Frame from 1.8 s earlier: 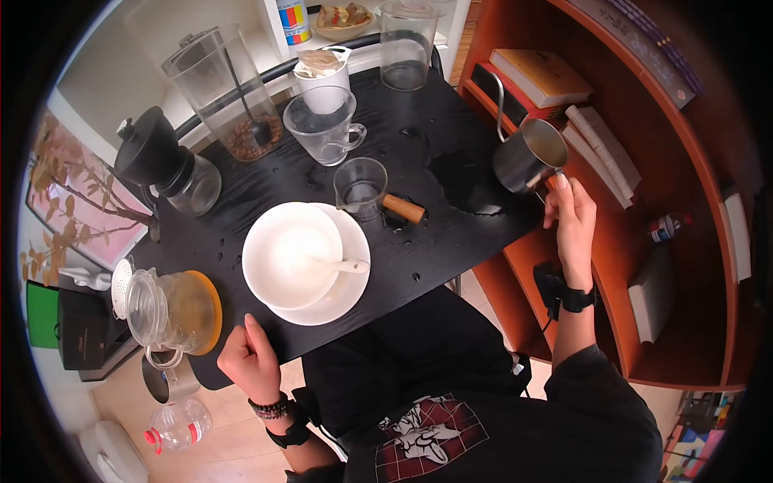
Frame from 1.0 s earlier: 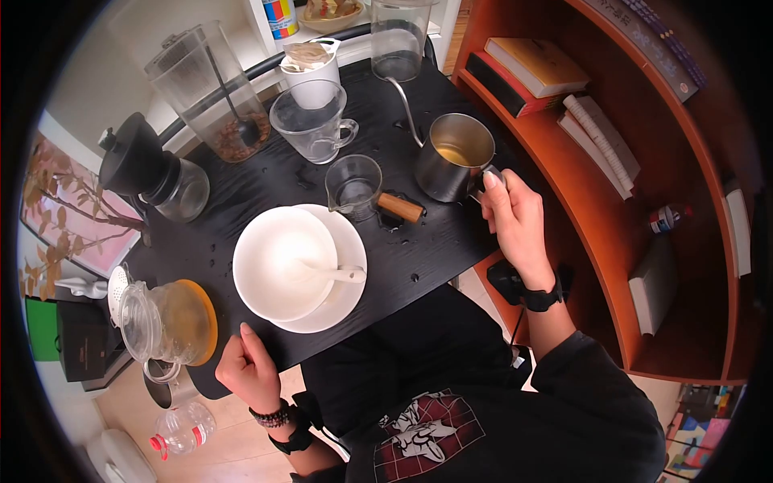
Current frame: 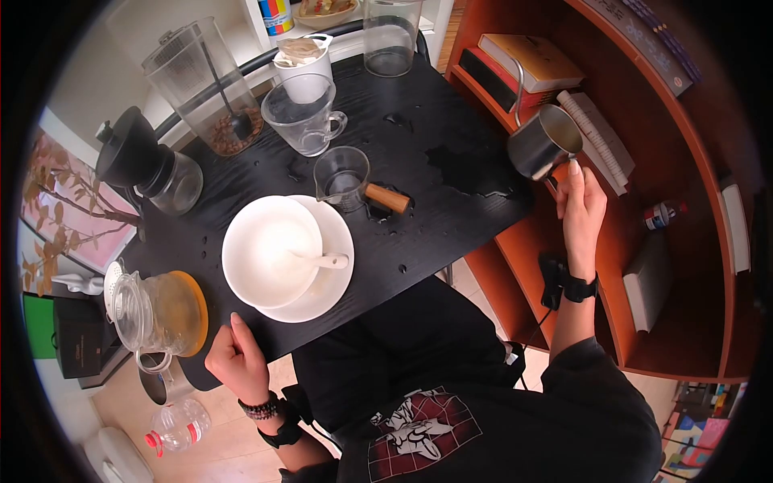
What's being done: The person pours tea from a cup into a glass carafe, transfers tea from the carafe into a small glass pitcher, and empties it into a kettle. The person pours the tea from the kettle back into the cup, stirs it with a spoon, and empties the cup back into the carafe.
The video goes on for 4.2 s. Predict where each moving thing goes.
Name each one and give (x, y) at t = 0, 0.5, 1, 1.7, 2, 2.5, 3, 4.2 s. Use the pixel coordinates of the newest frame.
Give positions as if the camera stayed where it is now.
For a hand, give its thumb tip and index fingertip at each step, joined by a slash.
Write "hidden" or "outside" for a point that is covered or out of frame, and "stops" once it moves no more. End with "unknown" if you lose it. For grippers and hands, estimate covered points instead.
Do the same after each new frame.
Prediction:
steel gooseneck kettle: (543, 142) (465, 144) (469, 151) (469, 152) (494, 156) (534, 159) (539, 140) (497, 150)
left hand: (232, 316)/(238, 348) (232, 316)/(238, 350) (232, 315)/(239, 348) (299, 354)/(299, 388) (308, 358)/(308, 392) (302, 358)/(302, 389) (304, 356)/(303, 387) (257, 354)/(267, 385)
right hand: (575, 162)/(565, 192) (503, 161)/(500, 188) (503, 168)/(500, 193) (499, 166)/(502, 196) (525, 170)/(528, 200) (562, 172)/(559, 202) (572, 155)/(566, 185) (531, 161)/(532, 191)

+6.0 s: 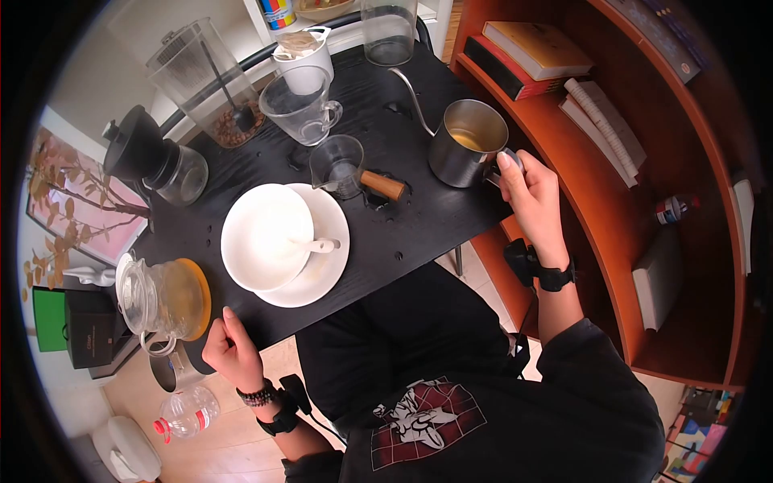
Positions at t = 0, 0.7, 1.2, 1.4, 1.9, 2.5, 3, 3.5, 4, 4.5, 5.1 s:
steel gooseneck kettle: (467, 144) (483, 149) (505, 118) (459, 81) (400, 87) (421, 101) (487, 126) (518, 132) (533, 139) (540, 104) (498, 126)
right hand: (500, 157)/(507, 186) (520, 159)/(522, 188) (544, 131)/(539, 163) (503, 89)/(493, 115) (437, 82)/(439, 111) (459, 98)/(461, 126) (526, 132)/(521, 160) (551, 141)/(549, 168) (568, 154)/(560, 178) (594, 125)/(586, 154) (585, 135)/(568, 164)

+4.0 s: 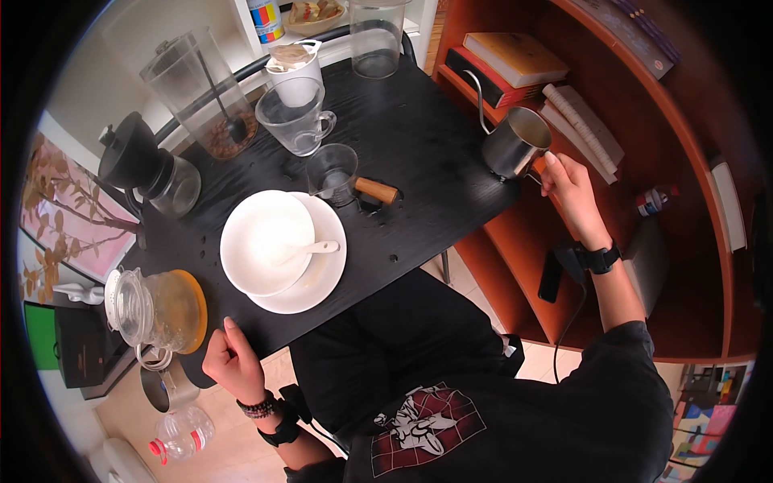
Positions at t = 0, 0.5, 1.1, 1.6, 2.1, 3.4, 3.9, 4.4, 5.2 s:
steel gooseneck kettle: (516, 142) (522, 109) (486, 130) (463, 146) (462, 112) (489, 39) (507, 22) (512, 11) outside
right hand: (549, 154)/(543, 177) (573, 125)/(567, 152) (565, 133)/(551, 161) (541, 138)/(541, 170) (542, 82)/(555, 117) outside outside unknown

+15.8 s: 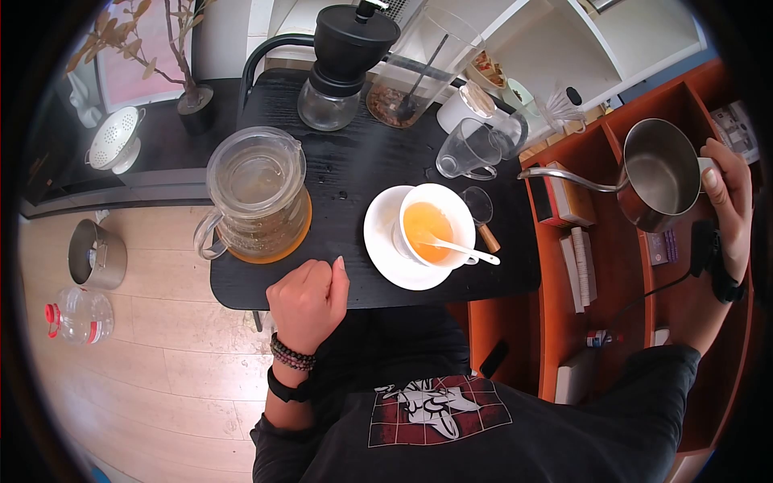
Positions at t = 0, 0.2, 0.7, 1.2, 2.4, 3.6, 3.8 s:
steel gooseneck kettle: (658, 175) (656, 175) (639, 173) (599, 194) (540, 249) (552, 249) (552, 249)
right hand: (708, 172)/(705, 143) (703, 171)/(701, 144) (687, 171)/(683, 150) (648, 195)/(638, 207) (559, 271)/(548, 287) (476, 257)/(488, 243) (482, 251)/(488, 245)

